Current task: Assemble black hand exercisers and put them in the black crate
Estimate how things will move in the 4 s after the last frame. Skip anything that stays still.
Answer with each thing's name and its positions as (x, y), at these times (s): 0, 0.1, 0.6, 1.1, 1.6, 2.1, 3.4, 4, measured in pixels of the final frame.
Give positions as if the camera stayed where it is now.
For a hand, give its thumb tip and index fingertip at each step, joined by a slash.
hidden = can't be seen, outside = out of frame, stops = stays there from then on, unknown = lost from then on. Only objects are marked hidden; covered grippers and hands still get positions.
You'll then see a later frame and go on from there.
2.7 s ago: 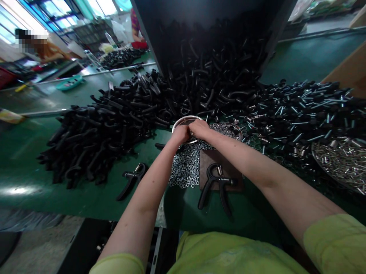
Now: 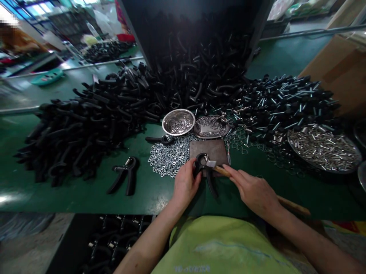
black hand exerciser: (206, 170) (206, 169) (206, 163) (209, 166) stops
wooden-handled hammer: (232, 175) (245, 175) (271, 162) (271, 162) (271, 162) (271, 162) (271, 162) (282, 175)
left hand: (198, 174)/(198, 160) (198, 173)/(201, 161) (215, 178)/(211, 167) (208, 137)/(208, 134) (207, 129)/(208, 130) (208, 158)/(206, 159) (212, 162)/(209, 161) (212, 163)/(208, 161)
right hand: (233, 180)/(224, 167) (245, 179)/(238, 165) (247, 153)/(244, 151) (214, 131)/(214, 131) (218, 127)/(215, 126) (216, 146)/(216, 146) (211, 150)/(210, 149) (280, 177)/(282, 175)

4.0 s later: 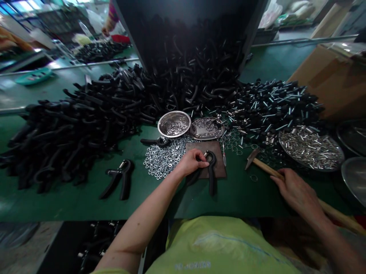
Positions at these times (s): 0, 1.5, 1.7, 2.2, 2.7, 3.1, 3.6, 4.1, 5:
black hand exerciser: (208, 167) (208, 166) (207, 168) (197, 164) (152, 171) (113, 178) stops
wooden-handled hammer: (274, 174) (244, 167) (225, 174) (239, 159) (278, 173) (275, 177) stops
black slotted exerciser handle: hidden hidden hidden hidden hidden hidden (195, 98) (190, 150) (176, 170)
left hand: (208, 164)/(204, 163) (199, 174)/(198, 172) (199, 174)/(198, 172) (188, 167)/(184, 168) unknown
right hand: (273, 177)/(275, 174) (243, 173)/(235, 154) (236, 175)/(224, 161) (243, 164)/(237, 151) (278, 183)/(276, 171) (255, 161)/(249, 156) (257, 143)/(250, 142) (238, 132)/(240, 135) (216, 163)/(217, 164)

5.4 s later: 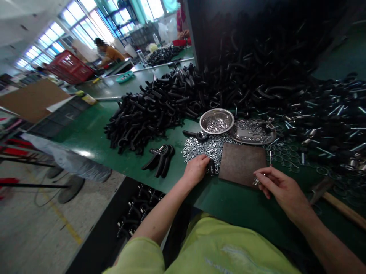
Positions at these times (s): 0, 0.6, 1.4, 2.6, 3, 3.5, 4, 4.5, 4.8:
black slotted exerciser handle: (211, 167) (225, 171) (243, 186) (254, 183) (262, 181) (238, 177) (245, 181) (244, 179) (241, 178)
metal coil spring: (257, 183) (256, 180) (264, 174) (261, 165) (263, 172) (234, 157) (242, 158) (241, 156) (239, 154)
adjustment screw with black knob: hidden hidden hidden hidden hidden (301, 148) (259, 168) stops
left hand: (204, 165)/(209, 165) (246, 180)/(241, 174) (261, 185)/(254, 182) (255, 161)/(265, 180) (266, 177)/(261, 186) (237, 158)/(243, 167) (244, 163)/(249, 170) (242, 161)/(246, 166) (242, 160)/(243, 165)
right hand: (256, 175)/(254, 176) (252, 183)/(251, 178) (258, 177)/(260, 171) (264, 169)/(262, 169) (275, 164)/(267, 168) (296, 152)/(289, 143) (254, 169)/(259, 167) (258, 174)/(257, 170) (255, 172)/(256, 168)

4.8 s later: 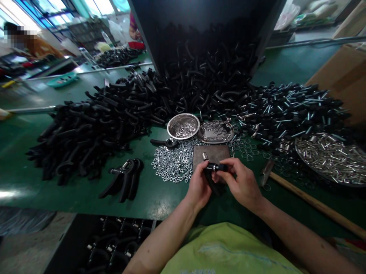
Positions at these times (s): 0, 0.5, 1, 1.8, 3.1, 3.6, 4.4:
black slotted exerciser handle: (210, 180) (203, 167) (202, 163) (209, 167) (208, 171) (209, 170) (200, 167)
metal coil spring: (205, 157) (199, 149) (200, 147) (214, 157) hidden (215, 157) (201, 148)
adjustment screw with black knob: (221, 167) (211, 160) (211, 161) (211, 172) hidden (211, 173) (194, 155)
left hand: (208, 161)/(210, 166) (204, 155)/(205, 159) (203, 152)/(205, 154) (215, 177)/(209, 162) (212, 177)/(206, 164) (215, 177)/(211, 159) (191, 151)/(199, 156)
right hand: (219, 171)/(220, 167) (214, 159)/(213, 162) (212, 158)/(209, 154) (190, 130)/(190, 132) (208, 165)/(205, 165) (210, 137)/(210, 139) (214, 150)/(216, 149)

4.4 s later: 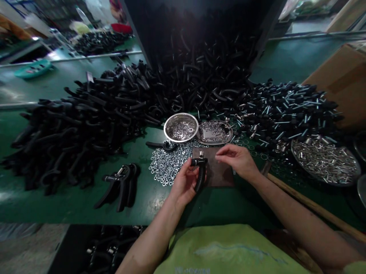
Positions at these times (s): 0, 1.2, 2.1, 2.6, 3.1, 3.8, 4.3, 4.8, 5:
wooden-handled hammer: (292, 192) (287, 187) (244, 178) (275, 179) (285, 189) stops
black slotted exerciser handle: (201, 174) (210, 174) (209, 172) (205, 167) (222, 179) (221, 180) (217, 194) (211, 192) (207, 192)
metal coil spring: (202, 155) (217, 164) (215, 158) (214, 154) (223, 157) (222, 155) (214, 162) (208, 164) (206, 167)
adjustment screw with black knob: (195, 162) (214, 178) (213, 176) (214, 167) hidden hidden (231, 177) (219, 176) (218, 180)
black hooked exerciser handle: (160, 145) (160, 145) (160, 145) (160, 145) (164, 144) (163, 148) (199, 171) (197, 171) (198, 174)
left hand: (191, 158)/(200, 163) (217, 183)/(209, 168) (217, 183)/(209, 168) (221, 175)/(208, 165) (166, 147)/(167, 140) (166, 153)/(166, 143) (222, 183)/(208, 168) (216, 182)/(203, 157) (214, 187)/(203, 155)
right hand: (215, 157)/(217, 155) (270, 181)/(275, 177) (240, 176)/(233, 168) (259, 176)/(259, 162) (227, 166)/(220, 161) (228, 166)/(221, 162) (218, 173)/(213, 173) (221, 173)/(218, 172) (215, 169)/(209, 178)

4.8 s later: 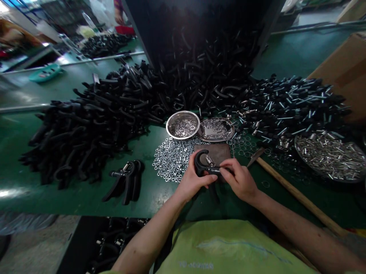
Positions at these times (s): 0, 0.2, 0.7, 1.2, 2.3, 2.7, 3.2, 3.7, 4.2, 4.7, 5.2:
wooden-handled hammer: (286, 183) (286, 183) (286, 183) (286, 183) (286, 183) (286, 183) (286, 183) (286, 183) (286, 183) (286, 183) (277, 175)
black slotted exerciser handle: (213, 187) (209, 187) (216, 194) (216, 197) (215, 181) stops
metal coil spring: (209, 161) (208, 163) (210, 172) (212, 171) (210, 161) stops
adjustment screw with black knob: (220, 172) (219, 176) (223, 183) hidden (222, 169) stops
black hooked exerciser handle: (198, 167) (199, 170) (201, 180) (200, 182) (201, 176) (201, 176) (201, 176) (201, 176) (201, 176) (200, 175) (204, 169)
left hand: (216, 176)/(204, 152) (214, 181)/(203, 150) (217, 189)/(204, 161) (216, 190)/(201, 164) (182, 129)/(182, 128) (179, 123)/(179, 121) (187, 144)/(187, 145) (186, 132)/(187, 131) (189, 133)/(185, 138) (202, 161)/(202, 161) (208, 168)/(208, 170)
right hand: (221, 168)/(219, 168) (216, 164)/(210, 173) (210, 163)/(211, 175) (207, 174)/(209, 178) (181, 128)/(182, 123) (188, 123)/(186, 122) (189, 122)/(187, 122) (188, 123)/(186, 120) (209, 148)/(210, 152) (206, 155)/(208, 158) (269, 171)/(276, 171)

